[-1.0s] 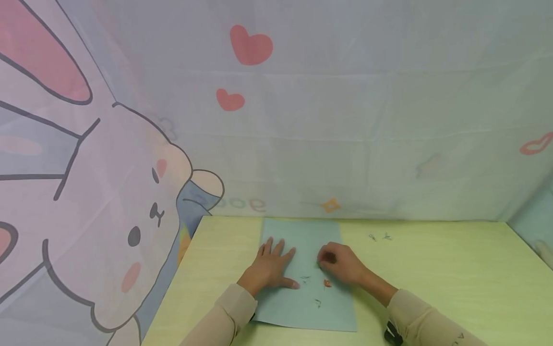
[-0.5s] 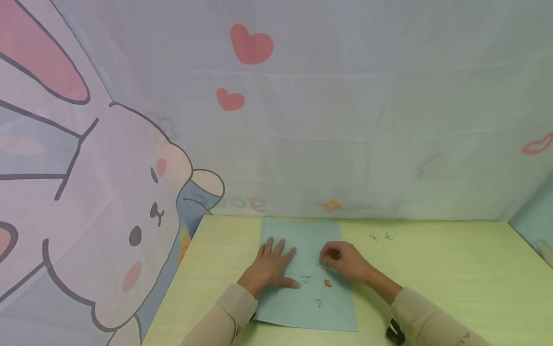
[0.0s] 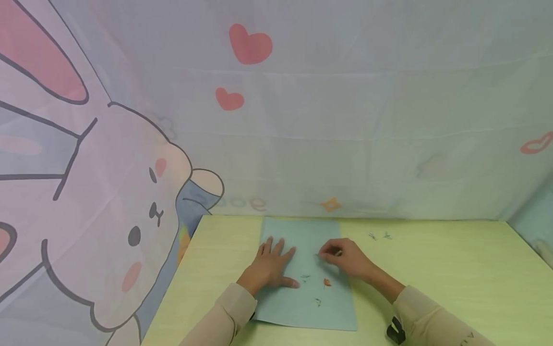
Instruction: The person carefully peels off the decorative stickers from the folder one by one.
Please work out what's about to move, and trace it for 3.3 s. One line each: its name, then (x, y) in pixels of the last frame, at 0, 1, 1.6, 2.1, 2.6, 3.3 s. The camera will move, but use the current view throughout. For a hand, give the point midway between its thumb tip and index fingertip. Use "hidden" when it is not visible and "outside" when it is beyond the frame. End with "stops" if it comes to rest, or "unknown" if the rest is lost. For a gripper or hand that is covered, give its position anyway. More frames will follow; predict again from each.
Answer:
blue-green flower sticker: (319, 256) (327, 254) (331, 255) (340, 255) (356, 249) (374, 246)
right hand: (316, 251) (325, 248) (330, 249) (338, 248) (352, 244) (369, 240)

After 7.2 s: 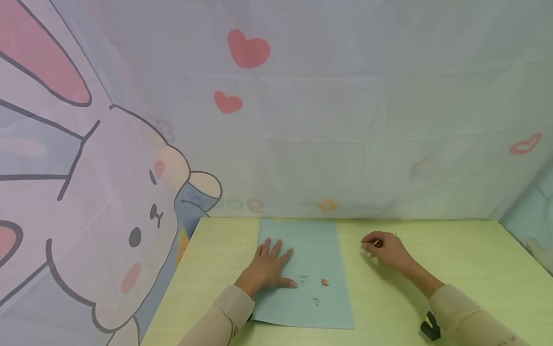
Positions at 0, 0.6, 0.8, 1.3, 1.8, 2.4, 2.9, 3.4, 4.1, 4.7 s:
right hand: (355, 240) (335, 250) (329, 255) (324, 266) (319, 274) (319, 275) (318, 275) (318, 276) (321, 275) (322, 273)

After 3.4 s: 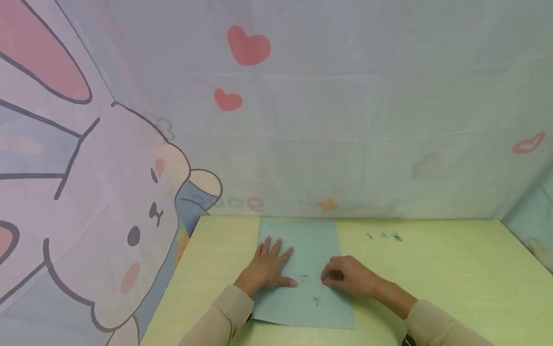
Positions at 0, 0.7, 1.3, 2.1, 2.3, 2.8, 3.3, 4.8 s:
red flower sticker: (324, 282) (326, 282) (327, 281) (328, 275) (327, 274) (331, 269) (351, 241) (409, 226)
right hand: (318, 276) (321, 275) (322, 273) (323, 268) (323, 268) (326, 265) (346, 238) (399, 220)

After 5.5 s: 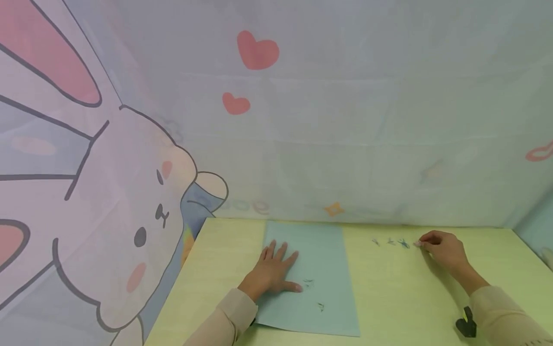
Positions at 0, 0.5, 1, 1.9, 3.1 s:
right hand: (408, 238) (408, 236) (405, 236) (363, 242) unknown

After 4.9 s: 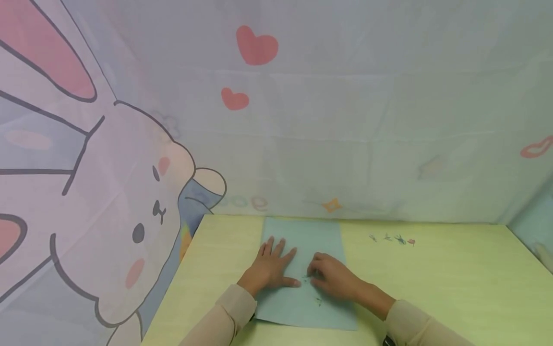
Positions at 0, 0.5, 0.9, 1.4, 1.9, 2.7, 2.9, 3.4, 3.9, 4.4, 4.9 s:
pale green sprig sticker: (307, 279) (307, 279) (307, 278) (307, 278) (309, 278) (323, 273) (324, 273) (335, 268) (351, 259) (374, 239) (395, 234)
right hand: (306, 272) (307, 271) (307, 272) (306, 270) (309, 268) (321, 263) (322, 263) (332, 259) (346, 249) (368, 233) (388, 227)

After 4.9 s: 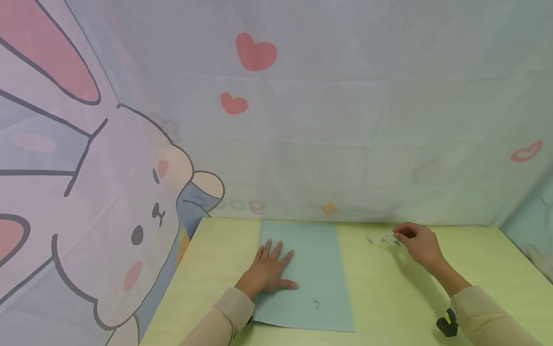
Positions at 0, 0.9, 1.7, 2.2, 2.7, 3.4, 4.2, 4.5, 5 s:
pale green sprig sticker: (391, 236) (415, 237) (419, 244) stops
right hand: (385, 229) (408, 232) (415, 240) (410, 237) (387, 238) (354, 245) (326, 268) (318, 278) (311, 292)

